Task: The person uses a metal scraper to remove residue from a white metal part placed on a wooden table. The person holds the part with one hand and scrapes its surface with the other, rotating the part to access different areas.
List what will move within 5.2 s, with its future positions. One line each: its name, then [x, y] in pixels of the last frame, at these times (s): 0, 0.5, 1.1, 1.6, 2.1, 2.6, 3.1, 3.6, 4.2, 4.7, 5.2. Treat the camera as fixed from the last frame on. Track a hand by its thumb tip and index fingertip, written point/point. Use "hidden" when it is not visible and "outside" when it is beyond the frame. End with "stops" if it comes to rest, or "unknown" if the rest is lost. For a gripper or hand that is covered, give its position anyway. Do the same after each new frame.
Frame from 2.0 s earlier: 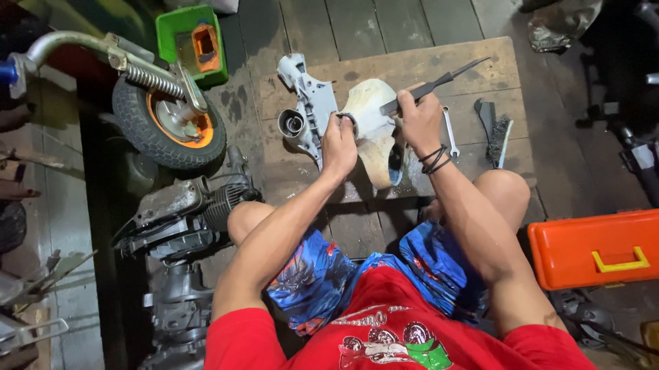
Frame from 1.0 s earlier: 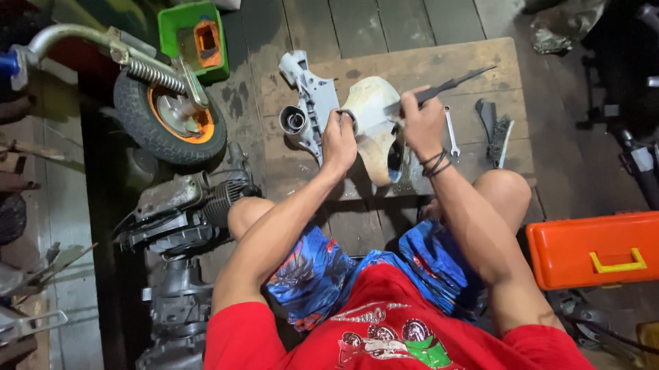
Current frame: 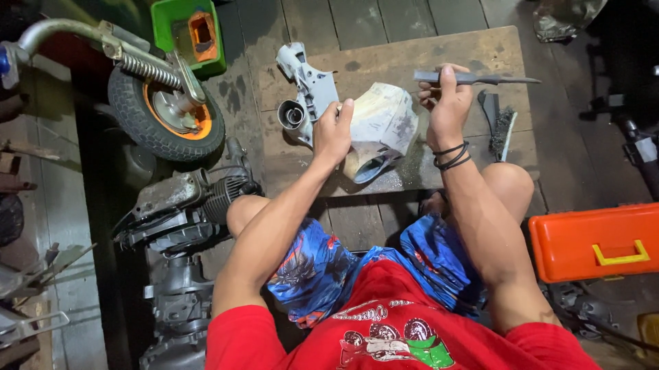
white metal handlebar housing: [379, 129] [376, 127] [373, 122] [377, 108] [383, 110] [383, 120] [377, 114] [376, 113] stops
long dark metal scraper: [470, 78] [464, 78] [446, 76] [491, 25] [468, 40] [450, 44] [438, 35] [439, 36] [430, 40] [430, 47] [427, 49]
left hand: [349, 101]/[346, 121] [352, 96]/[351, 116] [352, 84]/[349, 109] [359, 68]/[352, 93] [362, 69]/[359, 89] [360, 79]/[359, 98] [351, 76]/[351, 94] [351, 74]/[353, 95] [357, 84]/[354, 94] [356, 76]/[355, 90] [352, 77]/[352, 93]
right hand: [448, 68]/[440, 70] [440, 68]/[431, 71] [420, 71]/[415, 73] [456, 24]/[449, 27] [441, 40]/[429, 42] [422, 49]/[414, 59] [408, 44]/[402, 52] [400, 56]/[404, 49] [397, 58]/[400, 60] [394, 64]/[398, 66] [389, 66]/[400, 70]

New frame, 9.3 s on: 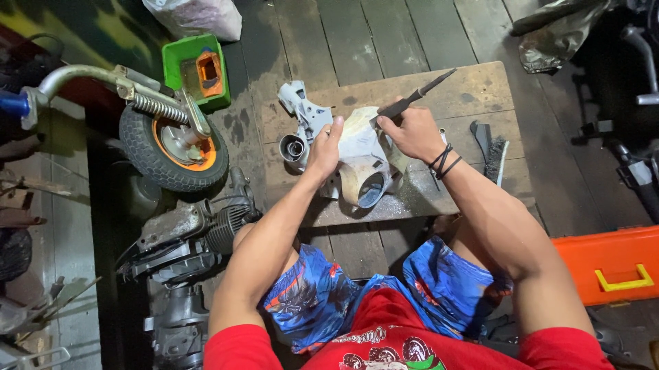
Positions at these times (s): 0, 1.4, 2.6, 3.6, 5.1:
long dark metal scraper: [411, 99] [410, 103] [416, 100] [418, 97] [422, 89]
right hand: [380, 118]/[390, 119] [382, 120]/[382, 114] [385, 114]/[397, 119] [385, 114]/[395, 117] [394, 110]/[403, 116]

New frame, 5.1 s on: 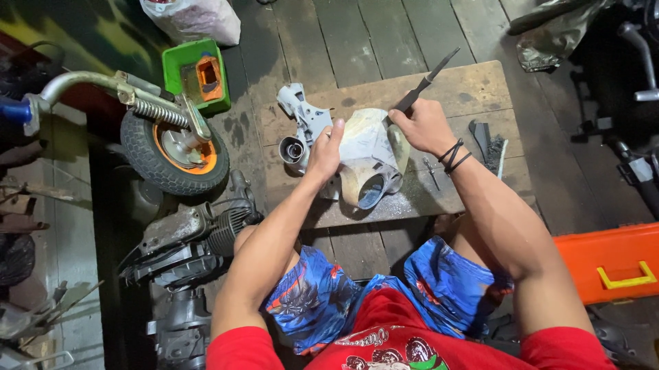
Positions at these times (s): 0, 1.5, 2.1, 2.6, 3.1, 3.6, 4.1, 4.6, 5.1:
left hand: [338, 120]/[340, 141] [342, 121]/[345, 136] [342, 122]/[345, 138] [341, 122]/[343, 137] [341, 122]/[343, 138] [341, 122]/[343, 138] [348, 124]/[347, 136] stops
right hand: [392, 111]/[401, 117] [385, 120]/[396, 124] [385, 119]/[390, 118] [384, 120]/[384, 113] [386, 120]/[385, 114] [386, 120]/[387, 117] [384, 121]/[395, 126] stops

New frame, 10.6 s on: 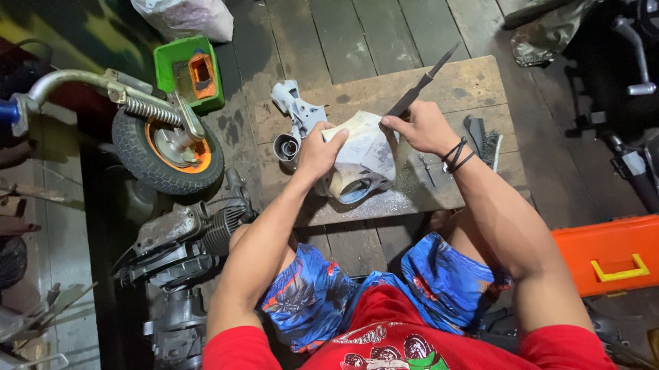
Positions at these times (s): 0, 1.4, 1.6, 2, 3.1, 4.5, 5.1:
left hand: [349, 132]/[338, 130] [354, 140]/[336, 129] [354, 139]/[336, 129] [352, 138]/[332, 127] [342, 125]/[336, 120] [352, 144]/[335, 115] [351, 142]/[335, 114]
right hand: [384, 120]/[392, 120] [383, 119]/[392, 119] [384, 119]/[392, 119] [383, 118]/[391, 117] [385, 117]/[394, 119] [385, 116]/[396, 117] [391, 108]/[400, 111]

